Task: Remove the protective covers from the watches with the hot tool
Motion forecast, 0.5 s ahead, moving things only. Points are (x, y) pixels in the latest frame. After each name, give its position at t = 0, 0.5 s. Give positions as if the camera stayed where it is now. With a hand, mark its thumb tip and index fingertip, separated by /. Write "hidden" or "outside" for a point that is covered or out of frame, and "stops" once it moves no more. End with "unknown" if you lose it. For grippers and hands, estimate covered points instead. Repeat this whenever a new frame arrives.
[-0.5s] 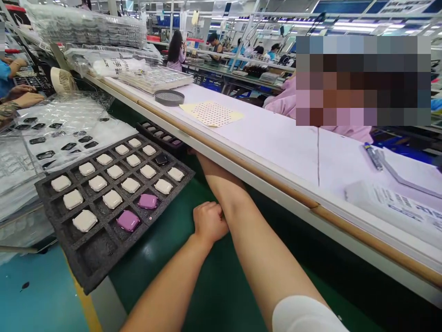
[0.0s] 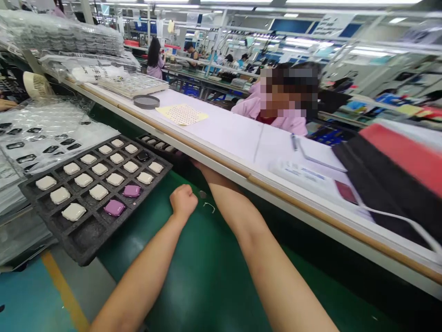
left hand: (195, 189)/(190, 185) (189, 180)/(181, 174)

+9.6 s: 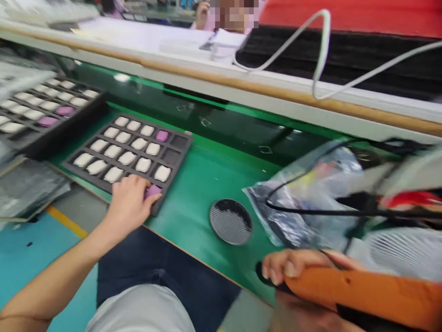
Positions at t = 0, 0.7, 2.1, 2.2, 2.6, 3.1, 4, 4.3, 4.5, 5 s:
orange electric hand tool: (359, 297) (385, 269) (294, 241) (290, 238) (256, 233) (242, 228) (255, 258) (254, 238) (284, 233) (292, 239)
purple watch: (153, 191) (203, 229) (201, 237) (201, 237) (202, 241) (202, 241) (204, 242) (200, 242) (200, 246) (200, 237)
left hand: (156, 193)/(148, 189) (206, 234)/(218, 227) (196, 243)/(208, 238) (196, 243)/(210, 238) (206, 251)/(212, 244) (202, 247)/(212, 243) (202, 251)/(211, 243) (199, 250)/(211, 242) (195, 251)/(210, 248) (205, 247)/(206, 239)
right hand: (353, 294)/(327, 253) (360, 278)/(327, 237) (344, 280)/(272, 219) (319, 260)/(274, 219) (272, 251)/(265, 223) (243, 239)/(251, 220) (250, 271)/(232, 260) (269, 250)/(261, 226) (306, 253)/(267, 219) (336, 274)/(268, 218)

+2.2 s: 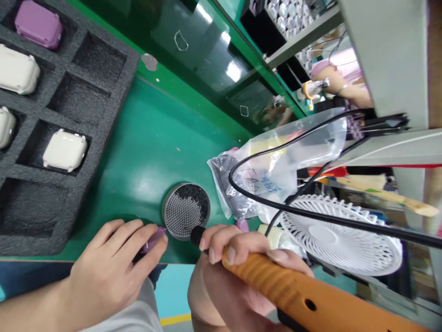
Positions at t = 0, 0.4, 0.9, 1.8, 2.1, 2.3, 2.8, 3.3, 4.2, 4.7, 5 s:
orange electric hand tool: (304, 297) (264, 314) (237, 301) (231, 292) (251, 307) (315, 313) (307, 299) (274, 317) (226, 297) (224, 303) (319, 315)
purple watch: (153, 239) (155, 243) (155, 244) (157, 242) (152, 246) (153, 250) (153, 239) (155, 244) (154, 244) stops
left hand: (146, 252)/(165, 238) (160, 259)/(169, 244) (155, 256)/(167, 242) (155, 260)/(166, 241) (150, 259)/(167, 240) (145, 264)/(165, 247) (159, 253)/(161, 240) (156, 260)/(166, 246) (155, 262)/(165, 244) (153, 263)/(164, 245) (149, 268)/(164, 244)
right hand: outside/(279, 257) outside/(294, 313) outside/(260, 292) (224, 315)/(199, 294) outside/(273, 296) outside/(278, 271) outside/(272, 256) outside/(290, 306) outside/(229, 298) outside/(236, 301) outside/(284, 269)

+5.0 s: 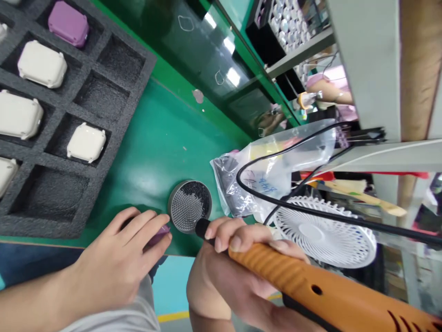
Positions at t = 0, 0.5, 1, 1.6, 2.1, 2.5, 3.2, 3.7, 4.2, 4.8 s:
orange electric hand tool: (311, 286) (300, 273) (298, 277) (266, 287) (244, 274) (236, 272) (250, 288) (315, 280) (295, 274) (252, 272)
left hand: (156, 257)/(170, 236) (156, 241)/(166, 227) (151, 241)/(167, 228) (152, 248)/(170, 235) (153, 249)/(170, 234) (153, 249)/(170, 232) (153, 247)/(168, 234) (154, 247)/(168, 231) (163, 248)/(170, 234) (161, 248)/(170, 235)
right hand: outside/(284, 250) (345, 324)/(269, 236) (337, 320)/(266, 239) outside/(277, 270) outside/(258, 264) (259, 314)/(250, 264) (266, 290)/(247, 249) (336, 324)/(298, 248) (336, 310)/(297, 250) (267, 293)/(270, 258)

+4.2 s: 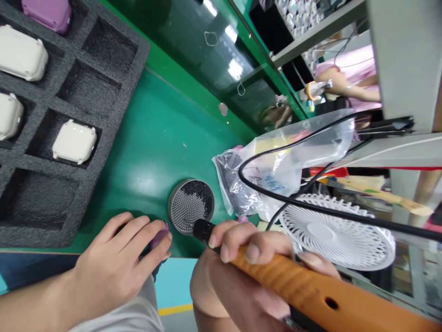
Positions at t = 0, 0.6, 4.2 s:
orange electric hand tool: (314, 293) (263, 290) outside
purple watch: (160, 238) (160, 236) (39, 199)
right hand: outside/(317, 264) (282, 317)/(284, 276) outside/(354, 296)

